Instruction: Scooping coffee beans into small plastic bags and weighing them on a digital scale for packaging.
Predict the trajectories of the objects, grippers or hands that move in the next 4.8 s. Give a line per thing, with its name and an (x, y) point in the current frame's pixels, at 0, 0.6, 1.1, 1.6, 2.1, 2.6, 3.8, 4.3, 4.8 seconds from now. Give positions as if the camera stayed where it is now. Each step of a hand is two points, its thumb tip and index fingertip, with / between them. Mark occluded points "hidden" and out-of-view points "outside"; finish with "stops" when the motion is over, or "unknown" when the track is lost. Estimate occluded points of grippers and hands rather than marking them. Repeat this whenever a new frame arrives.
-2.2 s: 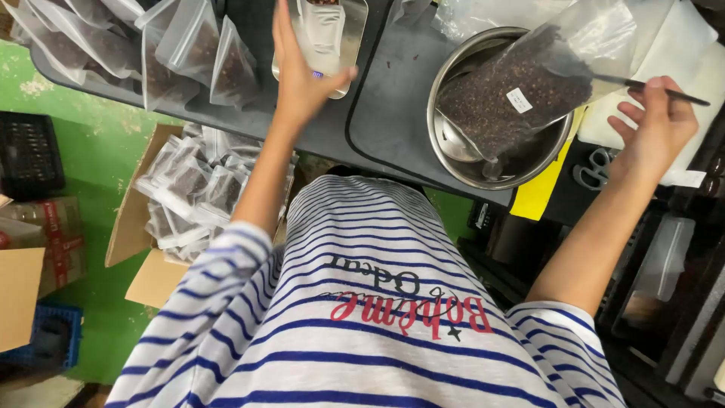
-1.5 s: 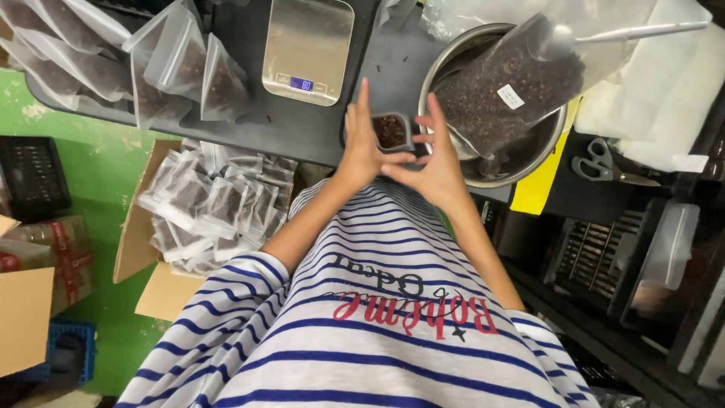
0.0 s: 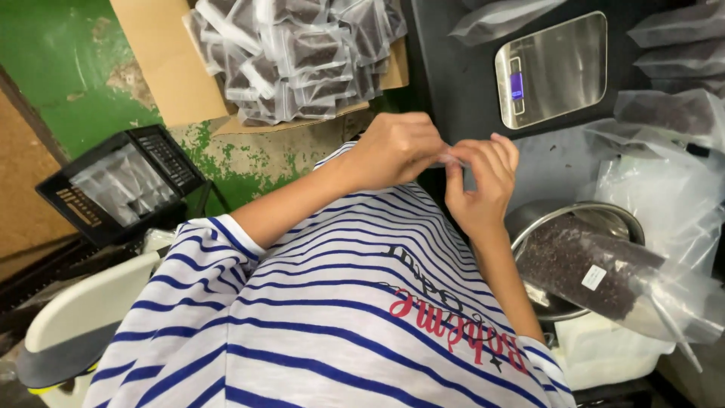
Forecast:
small clear zip pouch: (446, 160) (339, 102) (319, 43) hidden hidden hidden hidden hidden hidden
small clear zip pouch: hidden hidden hidden hidden (637, 328) (644, 401) (573, 291) (606, 280) (629, 327)
left hand: (450, 152)/(439, 159) (361, 113)/(342, 110) (337, 68)/(316, 61) (339, 167)/(333, 164) (479, 188)/(482, 185) (646, 371)/(677, 339) (567, 327)/(550, 329) (578, 321)/(564, 320) (634, 365)/(654, 361)
right hand: (446, 150)/(447, 154) (428, 136)/(446, 111) (474, 202)/(473, 195) (629, 364)/(629, 365) (595, 324)/(592, 327) outside (576, 337)/(558, 349) (563, 323)/(559, 313) (579, 340)/(597, 341)

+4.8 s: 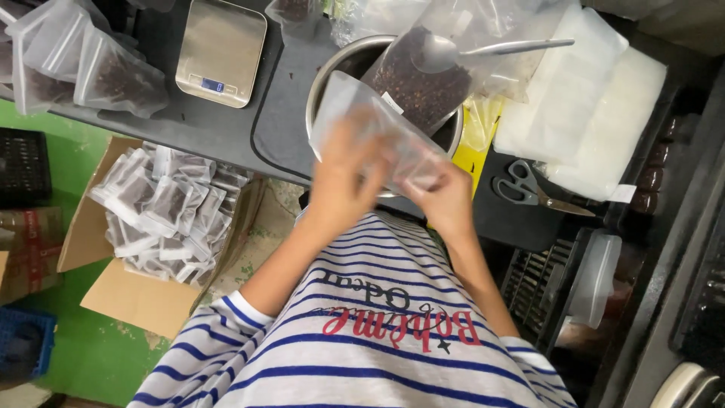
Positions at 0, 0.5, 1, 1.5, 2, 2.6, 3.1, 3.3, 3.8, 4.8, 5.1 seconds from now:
small clear zip pouch: (374, 134) (382, 134) (389, 146) (392, 147) (362, 160) (364, 161) (365, 162) (361, 160) (390, 92) (369, 114) (380, 128)
large metal spoon: (489, 50) (489, 50) (489, 50) (489, 50) (518, 31) (491, 62) (478, 71) (489, 65) (523, 52) (505, 18) (478, 43)
left hand: (387, 157)/(396, 135) (332, 111)/(320, 92) (335, 130)/(329, 129) (400, 189)/(402, 106) (347, 129)/(366, 131) (346, 133)/(368, 135) (345, 136)/(368, 135) (342, 130)/(371, 122) (399, 125)/(378, 58) (379, 112)/(362, 74) (388, 131)/(367, 92)
right hand: (397, 180)/(413, 162) (395, 186)/(419, 146) (404, 190)/(428, 150) (452, 146)/(447, 144) (537, 10)/(562, 21) (507, 36)/(528, 67) (486, 53)/(499, 59) (506, 50)/(519, 58) (548, 40)/(559, 46) outside/(550, 24) (494, 29)/(514, 46)

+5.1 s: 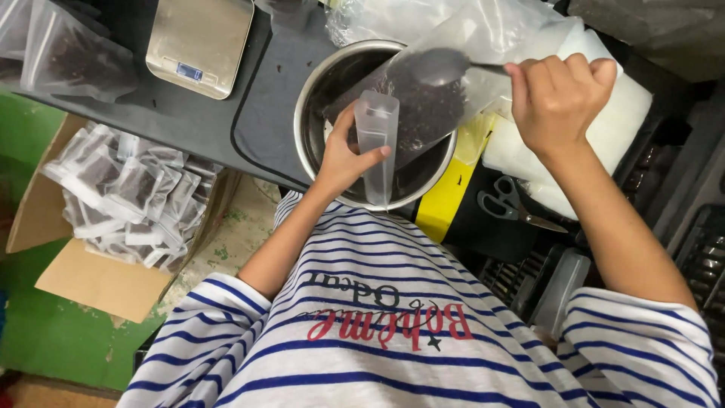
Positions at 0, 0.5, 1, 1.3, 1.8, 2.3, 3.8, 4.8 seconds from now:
small clear zip pouch: (377, 142) (380, 141) (387, 122) (400, 105) (426, 89) (399, 95) (392, 126) (266, 45)
large metal spoon: (489, 67) (477, 102) (500, 88) (534, 77) (591, 57) (583, 52) (512, 101) (584, 68)
left hand: (386, 147)/(366, 100) (392, 155)/(366, 107) (403, 155)/(384, 92) (408, 143)/(391, 73) (429, 124)/(413, 54) (415, 139)/(380, 58) (398, 155)/(380, 100) (293, 88)/(238, 21)
right hand: (510, 56)/(526, 75) (496, 95)/(504, 100) (524, 79)/(532, 91) (560, 69)/(568, 79) (636, 47)/(648, 56) (626, 65)/(652, 82) (538, 95)/(548, 104) (637, 71)/(653, 91)

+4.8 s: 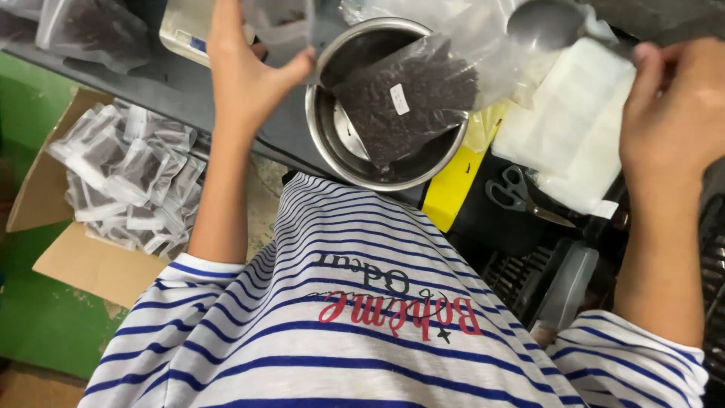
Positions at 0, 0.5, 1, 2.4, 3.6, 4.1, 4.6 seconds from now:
small clear zip pouch: (279, 23) outside outside stops
large metal spoon: (595, 41) (524, 61) hidden hidden (482, 115) (503, 91) (469, 119)
large labeled clear bag of beans: (421, 93) (421, 93) (443, 90) (406, 122) (458, 93) (447, 101) (453, 107)
right hand: (647, 46)/(663, 65) (579, 89)/(568, 68) (513, 139)/(495, 116) (432, 142)/(432, 129) (504, 145)/(500, 132) (550, 87)/(535, 91) (506, 138)/(496, 141)

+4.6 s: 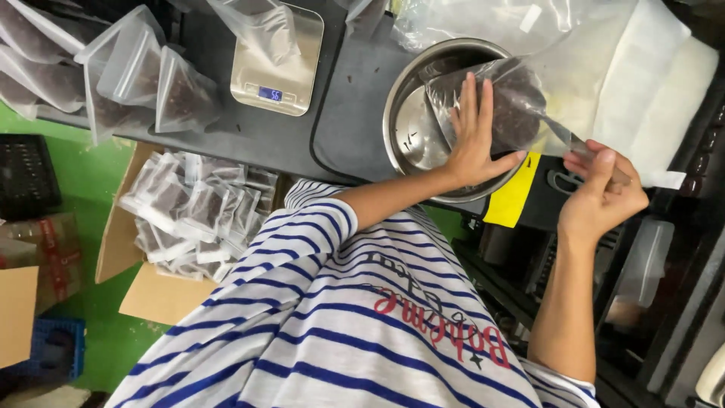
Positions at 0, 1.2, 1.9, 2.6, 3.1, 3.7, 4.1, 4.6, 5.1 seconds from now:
small clear zip pouch: (261, 27) (409, 60) (467, 92) (496, 91) (463, 64) (259, 27) (256, 33) (256, 33) (283, 26)
large metal spoon: (560, 131) (651, 135) (585, 107) (642, 140) (694, 165) (614, 166) (618, 172) (617, 164) (561, 113)
left hand: (528, 153)/(487, 84) (421, 100)/(402, 9) (476, 134)/(465, 58) (492, 130)/(500, 38) (465, 101)/(452, 11) (292, 46)/outside (254, 54)/(167, 6) (267, 52)/outside (314, 40)/outside
right hand: (610, 150)/(587, 147) outside/(702, 159) (621, 129)/(606, 120) (717, 181)/(693, 170) (696, 267)/(698, 238) (655, 240)/(646, 221) (648, 249)/(645, 227) (646, 240)/(646, 216) (623, 134)/(597, 126)

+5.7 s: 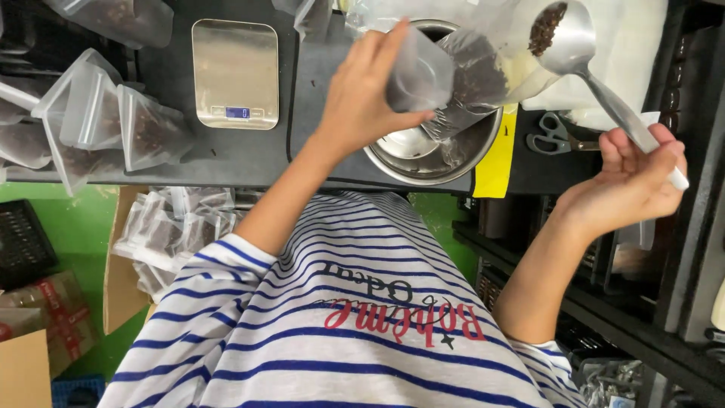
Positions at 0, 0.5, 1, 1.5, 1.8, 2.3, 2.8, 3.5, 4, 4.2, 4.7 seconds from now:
small clear zip pouch: (418, 73) (317, 48) (215, 57) (219, 71) stops
large metal spoon: (603, 93) (621, 95) (534, 96) (602, 91) (527, 60) (260, 35) outside (574, 72) (595, 58) (522, 53) (241, 49)
left hand: (432, 119)/(405, 22) (341, 73)/(292, 3) (262, 67)/(154, 35) (224, 98)/(117, 80) (208, 125)/(113, 109) (199, 155)/(119, 142) (210, 148)/(139, 131) (232, 143)/(172, 119) (233, 140)/(177, 115) (228, 143)/(173, 120) (201, 164)/(146, 151)
right hand: (677, 146)/(654, 130) (660, 168)/(654, 145) (609, 111)/(577, 104) (671, 148)/(660, 126) (617, 95)/(598, 82) (311, 43)/(302, 31) (633, 98)/(596, 107) (658, 92)/(636, 85) (670, 130)/(656, 104) (608, 82)/(587, 68) (276, 52)/(264, 41)

